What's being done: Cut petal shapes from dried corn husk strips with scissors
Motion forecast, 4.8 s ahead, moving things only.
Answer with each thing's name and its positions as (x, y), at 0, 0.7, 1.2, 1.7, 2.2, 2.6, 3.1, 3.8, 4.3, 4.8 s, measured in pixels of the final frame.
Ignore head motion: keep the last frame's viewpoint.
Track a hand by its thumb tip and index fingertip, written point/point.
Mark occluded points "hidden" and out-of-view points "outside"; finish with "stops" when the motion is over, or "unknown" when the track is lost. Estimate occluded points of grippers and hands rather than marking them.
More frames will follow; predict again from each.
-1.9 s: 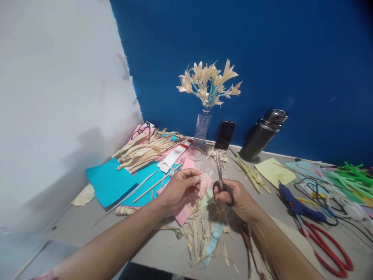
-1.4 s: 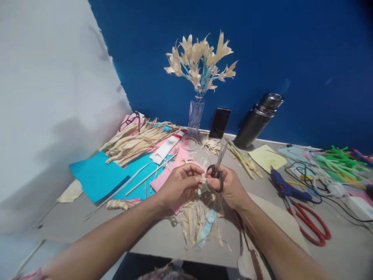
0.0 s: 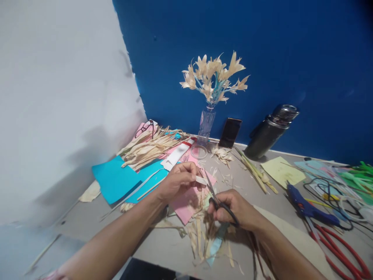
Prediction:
black-handled scissors: (215, 198) (215, 201) (216, 201) (233, 183) (237, 180) (235, 179) (238, 175) (221, 188) (218, 187) (217, 186)
small dried corn husk strip: (201, 180) (198, 182) (198, 183) (210, 178) (216, 186) (215, 186) (219, 189) (215, 164) stops
left hand: (199, 179)/(194, 179) (197, 181)/(193, 179) (196, 181)/(192, 180) (207, 179)/(200, 180) (213, 185)/(207, 186) (215, 189)/(208, 189) (216, 190)/(210, 190) (216, 171)/(215, 173) stops
right hand: (214, 216)/(211, 217) (213, 216)/(222, 222) (212, 218)/(227, 223) (219, 191)/(217, 183) (220, 185)/(222, 183) (219, 188)/(221, 184) (223, 182)/(222, 184) (214, 193)/(218, 206) (211, 194)/(218, 206) (210, 197)/(218, 209)

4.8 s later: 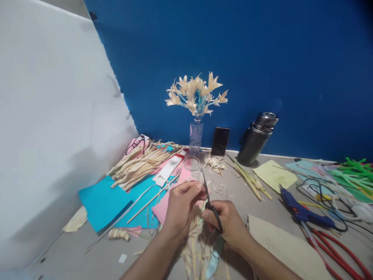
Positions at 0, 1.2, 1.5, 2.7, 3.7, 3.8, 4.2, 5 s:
black-handled scissors: (209, 201) (208, 203) (208, 202) (211, 200) (238, 186) (237, 188) (238, 188) (233, 191)
small dried corn husk strip: (202, 179) (199, 179) (200, 180) (202, 183) (218, 204) (220, 206) (218, 206) (211, 208)
left hand: (203, 185)/(203, 189) (201, 185)/(200, 189) (202, 185)/(201, 190) (202, 188)/(201, 192) (216, 205)/(214, 210) (217, 205)/(216, 212) (214, 204)/(211, 209) (210, 213)/(207, 212)
right hand: (200, 214)/(211, 226) (203, 215)/(210, 232) (201, 214)/(210, 231) (202, 210)/(211, 223) (229, 197)/(222, 195) (225, 201)/(221, 196) (223, 201)/(223, 198) (217, 205)/(218, 199)

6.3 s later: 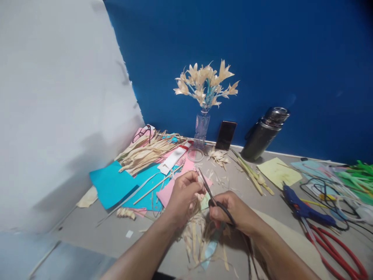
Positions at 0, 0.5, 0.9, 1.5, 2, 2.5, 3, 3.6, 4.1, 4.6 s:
black-handled scissors: (212, 199) (216, 194) (218, 201) (219, 209) (218, 203) stops
small dried corn husk strip: (200, 180) (200, 182) (203, 187) (201, 194) (201, 188) (202, 187) (202, 184) (201, 186) stops
left hand: (204, 186)/(198, 187) (204, 188)/(199, 187) (203, 189)/(197, 188) (204, 197)/(200, 196) (200, 189)/(195, 187) (201, 185)/(197, 186) (203, 186)/(198, 185) (201, 187)/(197, 186) stops
right hand: (209, 212)/(217, 225) (210, 206)/(219, 219) (221, 217)/(221, 225) (222, 234)/(228, 236) (220, 225)/(227, 229) (218, 225)/(229, 228) (219, 220)/(228, 226) (216, 224)/(226, 228) (216, 222)/(225, 228) (216, 224)/(222, 225)

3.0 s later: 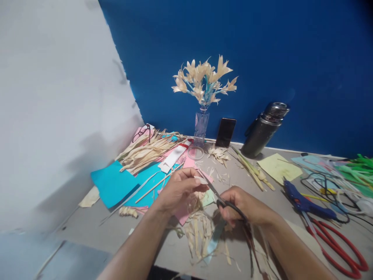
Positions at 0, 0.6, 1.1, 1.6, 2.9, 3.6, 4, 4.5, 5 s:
black-handled scissors: (219, 198) (218, 199) (218, 199) (217, 199) (232, 181) (236, 179) (239, 178) (238, 179) (255, 161)
small dried corn husk strip: (202, 181) (201, 183) (201, 183) (201, 184) (212, 190) (218, 192) (219, 193) (219, 194) (218, 152)
left hand: (204, 182)/(198, 182) (202, 184)/(197, 183) (202, 185)/(197, 184) (203, 185)/(198, 185) (209, 178)/(210, 188) (218, 190)/(214, 194) (219, 189)/(216, 195) (216, 187)/(216, 195) (219, 155)/(216, 157)
right hand: (220, 216)/(229, 222) (218, 220)/(228, 224) (217, 218)/(226, 223) (217, 220)/(223, 220) (216, 191)/(219, 187) (220, 193)/(222, 189) (221, 193)/(222, 188) (221, 194)/(222, 189) (240, 167)/(242, 174)

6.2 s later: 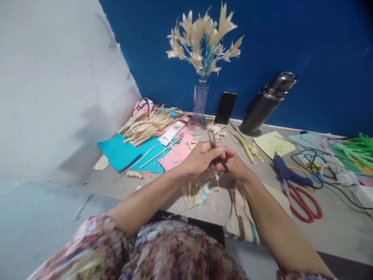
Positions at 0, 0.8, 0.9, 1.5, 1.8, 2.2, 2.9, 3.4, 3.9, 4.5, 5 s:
black-handled scissors: (216, 151) (222, 153) (219, 152) (217, 151) (211, 151) (209, 152) (204, 155) stops
small dried corn husk strip: hidden hidden hidden (196, 138) (195, 141) (198, 145) (202, 156) (204, 153) (204, 158) stops
left hand: (225, 150)/(222, 160) (172, 165)/(174, 169) (178, 156)/(183, 154) (197, 141)/(195, 146) (197, 145)/(196, 145) (200, 149)/(195, 151) (201, 160)/(198, 159) (197, 151)/(199, 155) (205, 161)/(201, 160) (200, 163)/(196, 163) (203, 161)/(198, 162)
right hand: (216, 169)/(213, 160) (220, 156)/(228, 160) (219, 157)/(226, 160) (218, 158)/(224, 160) (215, 161)/(219, 161) (215, 165)/(219, 161) (207, 155)/(208, 160) (212, 149)/(213, 157) (205, 160)/(208, 159) (219, 161)/(219, 160) (205, 160)/(210, 156)

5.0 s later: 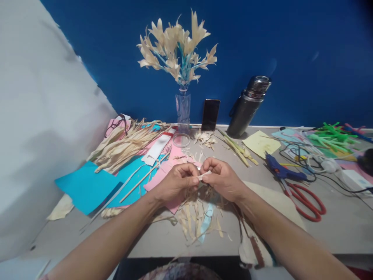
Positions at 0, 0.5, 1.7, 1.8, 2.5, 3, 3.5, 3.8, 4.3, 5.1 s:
black-handled scissors: (202, 176) (202, 176) (206, 174) (208, 170) (199, 171) (193, 184) (194, 188) stops
small dried corn husk strip: (204, 176) (202, 172) (187, 162) (187, 159) (174, 162) (175, 164) (174, 170) stops
left hand: (200, 180)/(194, 181) (196, 177)/(191, 178) (185, 164)/(181, 164) (183, 163)/(180, 163) (173, 162)/(172, 154) (171, 165)/(166, 161) (171, 168)/(166, 162) stops
right hand: (203, 178)/(206, 171) (215, 168)/(208, 163) (216, 180)/(218, 178) (215, 176)/(216, 175) (202, 187)/(197, 179) (198, 201)/(199, 197) (199, 204)/(204, 203) (197, 203)/(205, 204) (200, 201)/(206, 204) (199, 203)/(210, 203)

